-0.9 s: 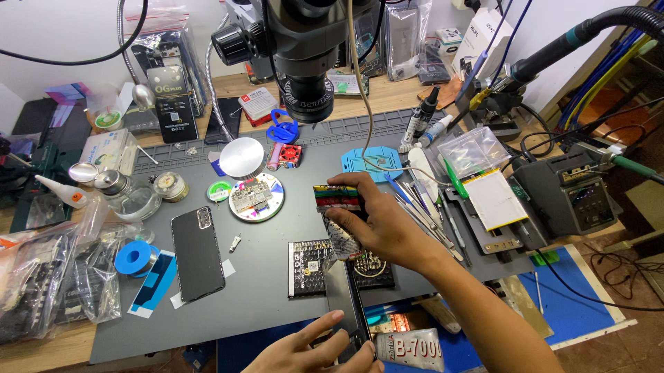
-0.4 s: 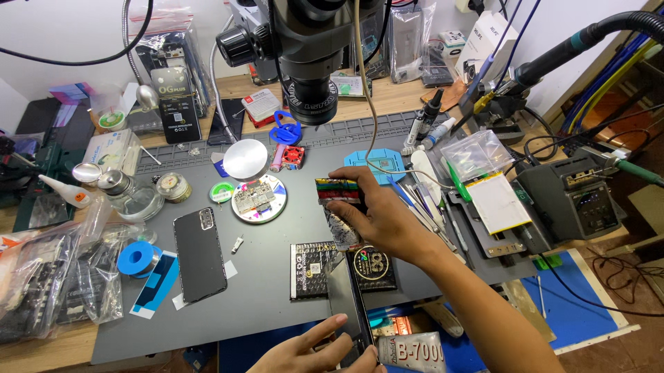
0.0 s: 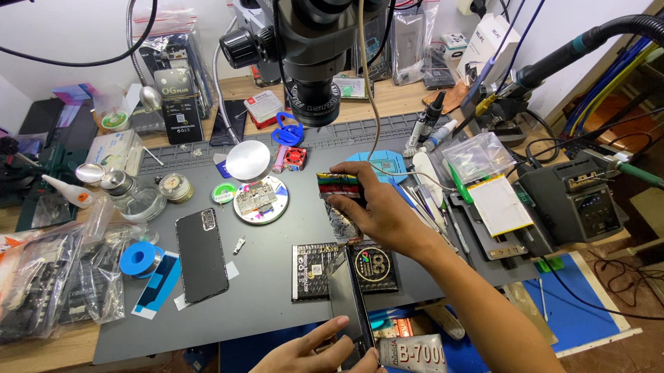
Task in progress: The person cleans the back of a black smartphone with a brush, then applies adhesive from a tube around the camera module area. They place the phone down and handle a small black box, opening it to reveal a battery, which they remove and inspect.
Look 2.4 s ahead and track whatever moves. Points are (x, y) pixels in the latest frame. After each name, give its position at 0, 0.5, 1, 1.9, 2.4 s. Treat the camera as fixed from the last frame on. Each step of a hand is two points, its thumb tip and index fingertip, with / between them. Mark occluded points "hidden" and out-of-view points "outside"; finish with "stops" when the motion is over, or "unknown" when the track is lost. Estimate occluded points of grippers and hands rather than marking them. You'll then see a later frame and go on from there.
black smartphone: (350, 303) (350, 300) (347, 293) (326, 261) (323, 259)
crumpled adhesive tube with striped end: (341, 205) (340, 200) (375, 210) hidden hidden
left hand: (347, 352)/(377, 353) (345, 352)/(375, 354) (355, 371)/(378, 356) (339, 284)/(328, 218) (335, 283)/(323, 217)
right hand: (334, 203)/(336, 172) (332, 195)/(335, 165) (365, 206)/(367, 174) (335, 298)/(332, 227) (332, 292)/(326, 225)

